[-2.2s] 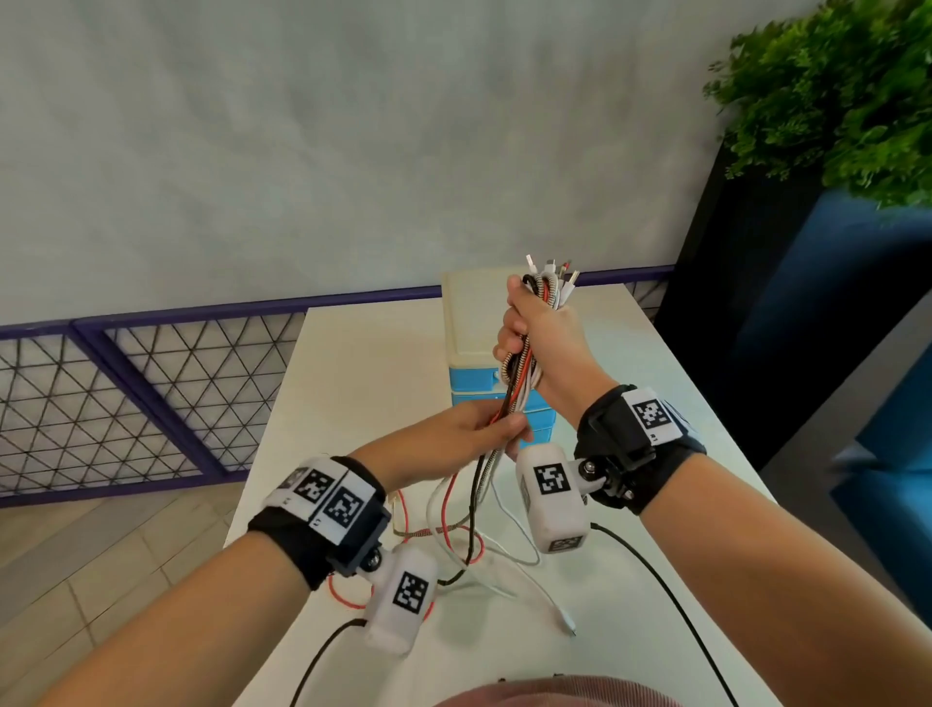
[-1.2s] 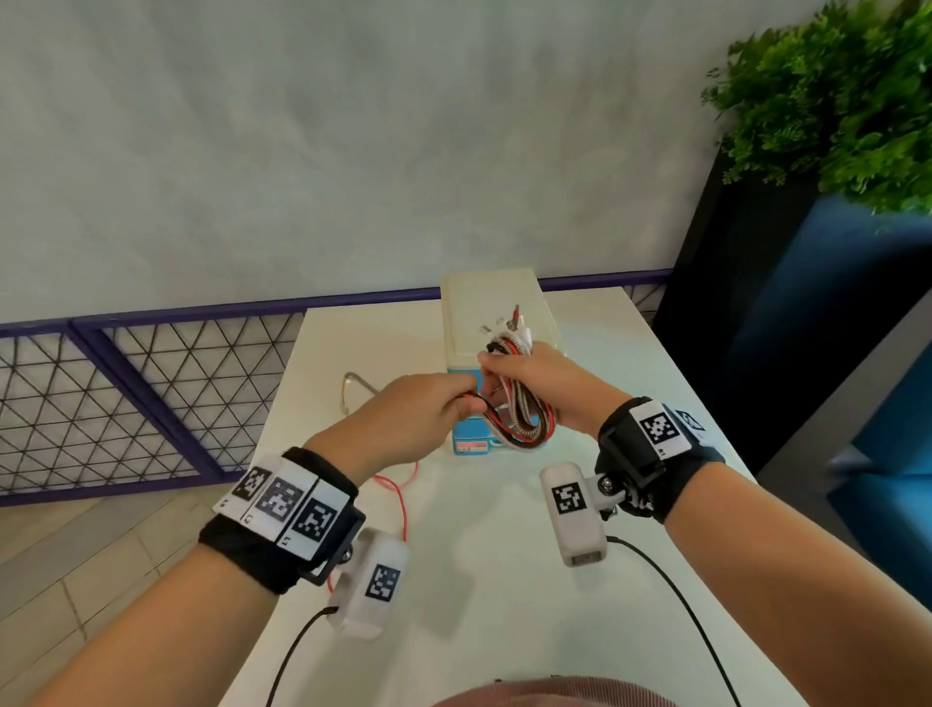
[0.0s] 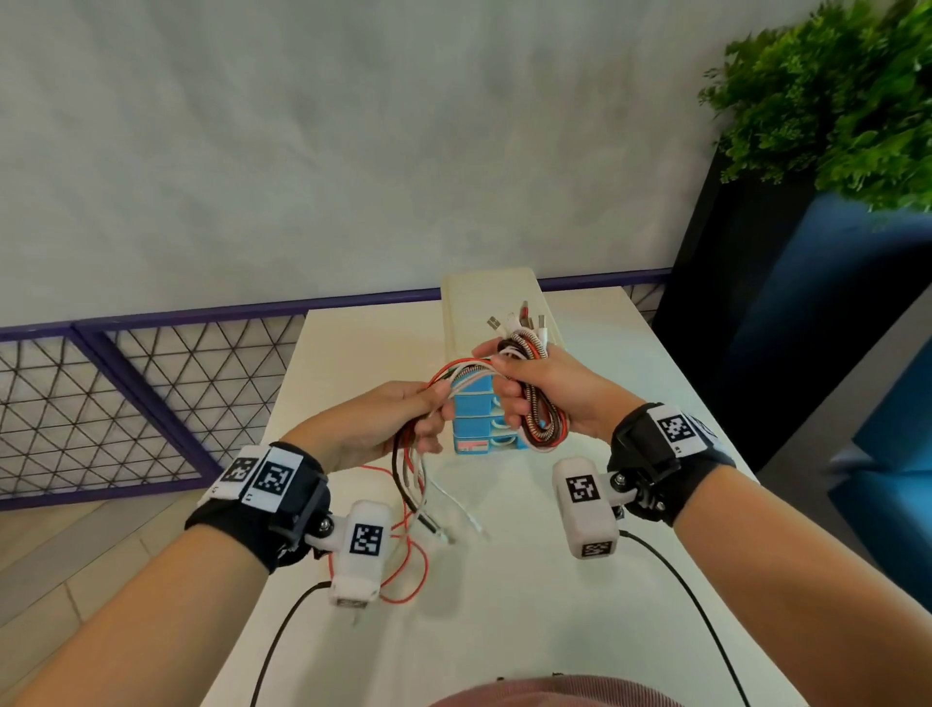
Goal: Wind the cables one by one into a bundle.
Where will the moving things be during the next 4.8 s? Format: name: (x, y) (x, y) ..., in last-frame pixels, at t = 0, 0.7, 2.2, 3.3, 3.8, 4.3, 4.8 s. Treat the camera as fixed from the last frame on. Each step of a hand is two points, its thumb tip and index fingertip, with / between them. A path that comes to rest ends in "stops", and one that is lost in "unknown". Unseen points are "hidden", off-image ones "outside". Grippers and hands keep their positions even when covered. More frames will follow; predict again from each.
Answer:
bundle of red, white and black cables: (533, 391) (516, 399) (520, 389) (507, 445) (530, 413) (499, 409) (530, 374)
left hand: (450, 379)/(455, 412) (479, 381)/(485, 404) (525, 463)/(507, 490) (491, 446)/(467, 381) (406, 366)/(422, 399) (511, 400)/(514, 417) (499, 450)/(499, 470)
right hand: (490, 358)/(474, 356) (489, 344)/(482, 379) (505, 331)/(509, 344) (464, 409)/(448, 427) (497, 377)/(500, 387) (494, 342)/(464, 395) (519, 351)/(523, 350)

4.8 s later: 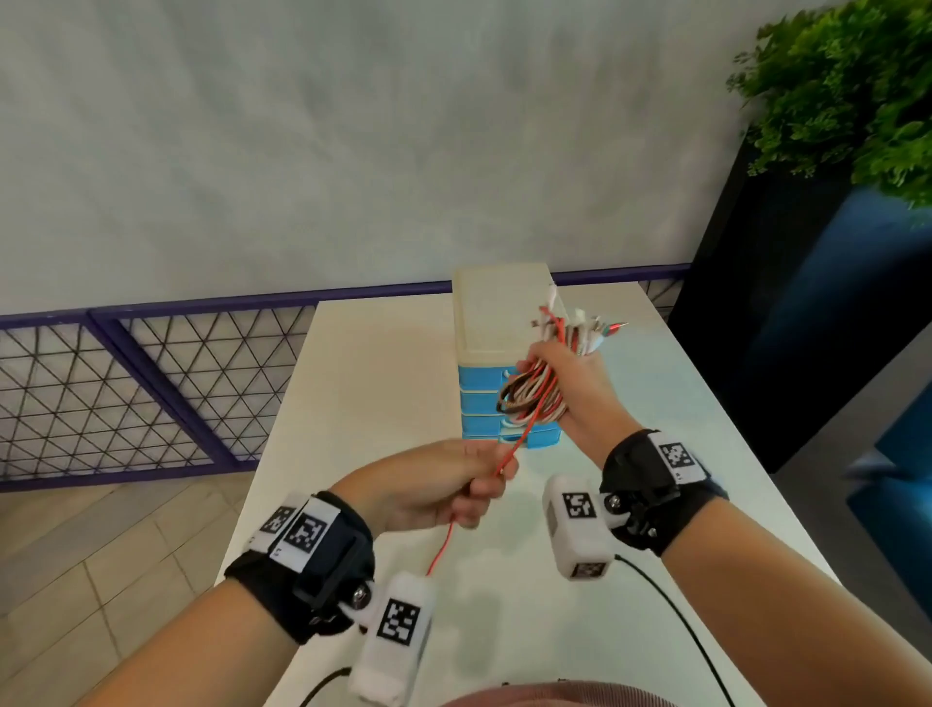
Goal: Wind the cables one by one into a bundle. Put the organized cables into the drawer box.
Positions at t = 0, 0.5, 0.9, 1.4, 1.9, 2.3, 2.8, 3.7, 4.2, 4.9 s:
bundle of red, white and black cables: (543, 376) (526, 415) (515, 428) (516, 417) (549, 373) (532, 408) (520, 428) (592, 399) (652, 370) (642, 403)
left hand: (509, 455)/(509, 476) (469, 397)/(464, 424) (478, 380)/(466, 411) (498, 387)/(508, 393) (496, 420)/(506, 453) (456, 458)/(462, 473) (484, 394)/(464, 401) (596, 391)/(599, 408) (572, 481)/(575, 498) (587, 359)/(580, 389)
right hand: (532, 352)/(536, 351) (492, 398)/(492, 406) (478, 407)/(471, 405) (492, 362)/(478, 383) (533, 353)/(532, 352) (501, 385)/(498, 389) (490, 416)/(485, 416) (558, 384)/(561, 388) (622, 353)/(623, 350) (614, 390)/(610, 378)

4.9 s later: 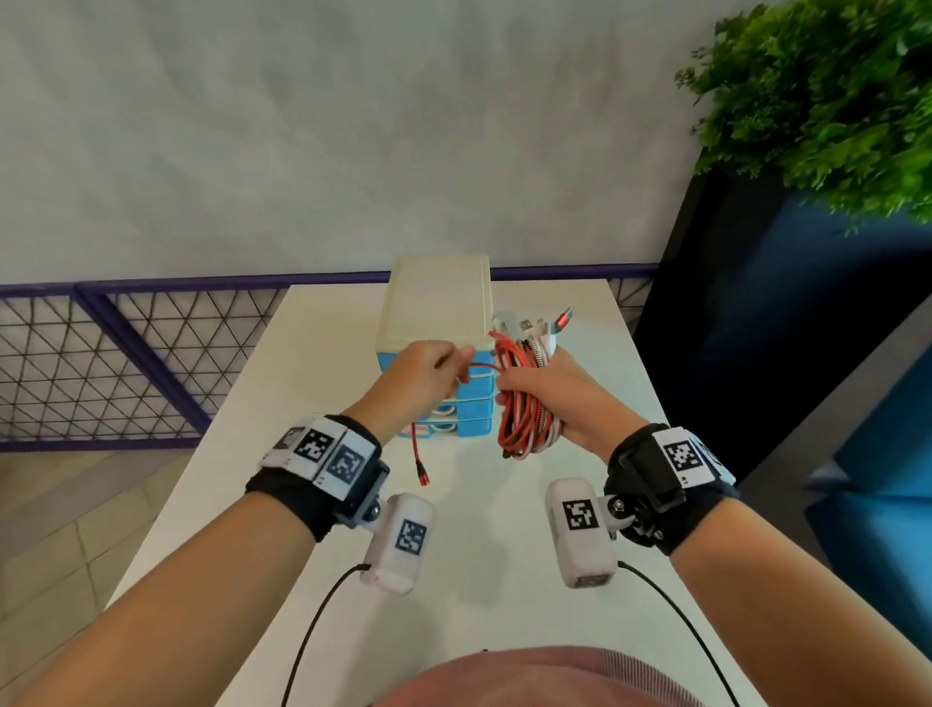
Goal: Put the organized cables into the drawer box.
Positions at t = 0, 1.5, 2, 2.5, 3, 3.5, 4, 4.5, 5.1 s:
bundle of red, white and black cables: (524, 394) (501, 429) (504, 429) (486, 415) (481, 416) (489, 426) (502, 429) (496, 429) (441, 413)
left hand: (473, 348)/(465, 377) (469, 417)/(503, 347) (470, 407)/(487, 368) (465, 409)/(458, 382) (463, 405)/(458, 379) (459, 436)/(469, 394) (472, 439)/(476, 400) (464, 452)/(491, 394) (421, 437)/(428, 410)
right hand: (498, 379)/(498, 368) (455, 417)/(453, 422) (452, 417)/(451, 432) (474, 437)/(473, 418) (459, 432)/(463, 409) (469, 436)/(467, 421) (472, 447)/(466, 431) (476, 445)/(467, 434) (421, 450)/(432, 374)

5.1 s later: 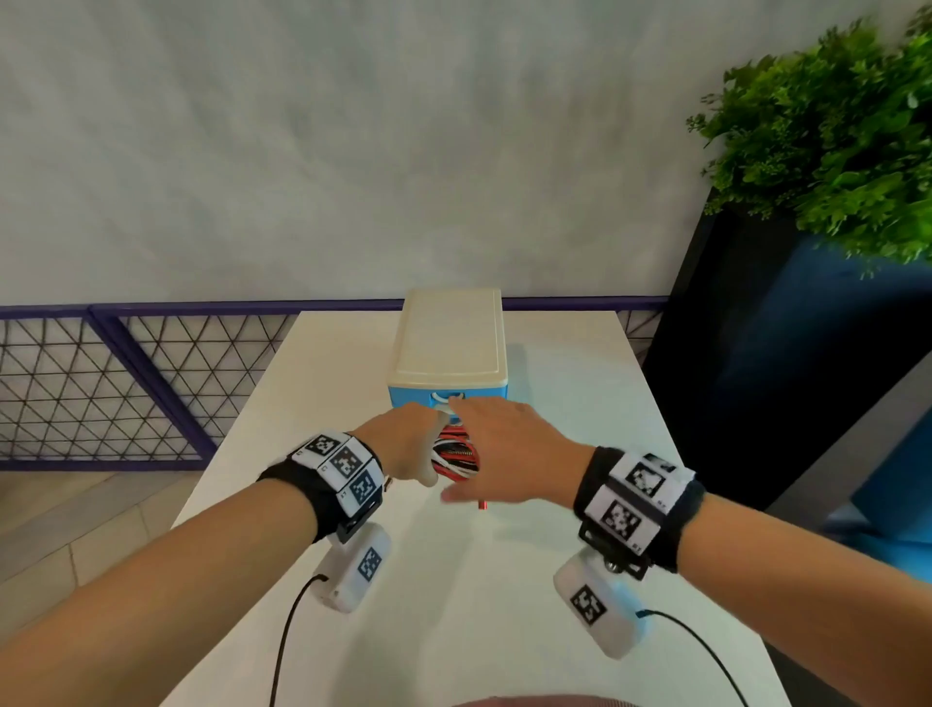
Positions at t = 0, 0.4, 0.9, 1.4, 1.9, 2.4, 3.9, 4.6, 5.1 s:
bundle of red, white and black cables: (454, 453) (451, 465) (440, 431) (448, 422) (441, 417) (429, 411) (413, 407) (417, 414) hidden
blue plastic drawer with white handle: (447, 396) (447, 396) (442, 397) (437, 420) (448, 455) stops
left hand: (433, 478)/(441, 450) (449, 498)/(455, 486) (405, 376)/(421, 375) (413, 418)/(423, 384) (409, 466)/(425, 380) (409, 422)/(437, 401) (410, 433)/(411, 357) (415, 467)/(418, 360) (418, 494)/(428, 376)
right hand: (435, 494)/(446, 413) (477, 491)/(472, 464) (475, 429)/(455, 402) (485, 452)/(484, 435) (487, 426)/(486, 430) (448, 447)/(463, 428) (426, 444)/(407, 397) (422, 444)/(420, 420) (419, 429)/(419, 426)

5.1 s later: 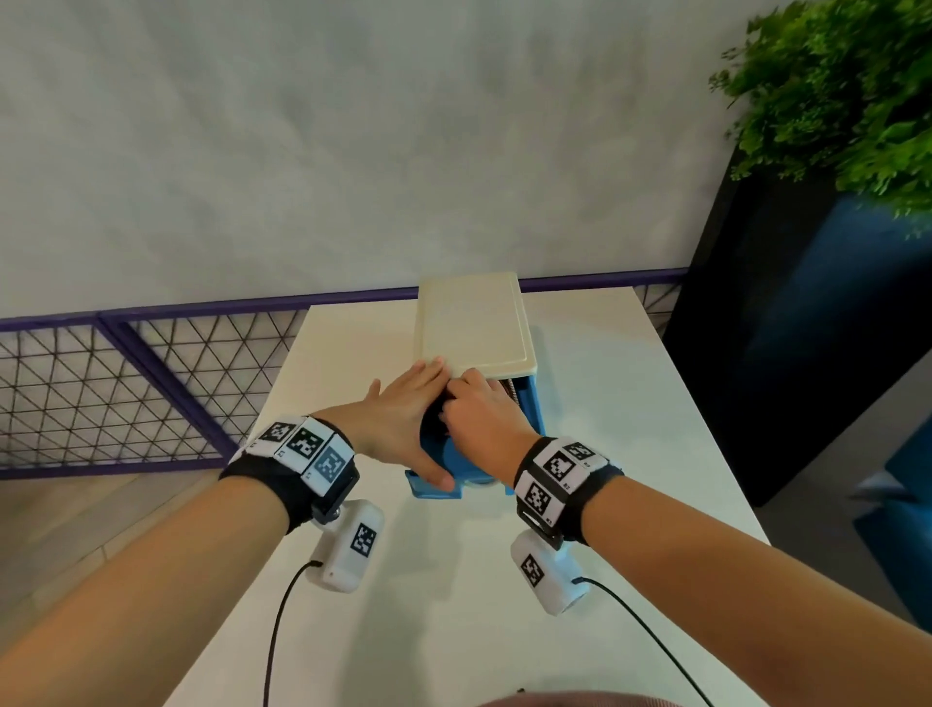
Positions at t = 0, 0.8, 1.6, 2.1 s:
blue plastic drawer with white handle: (469, 452) (468, 440) (476, 431) (474, 392)
left hand: (454, 492)/(454, 368) (453, 456)/(455, 385) (453, 446)/(449, 383) (437, 382)/(446, 374)
right hand: (447, 424)/(446, 420) (458, 430)/(452, 432) (456, 412)/(471, 364) (478, 392)/(473, 368)

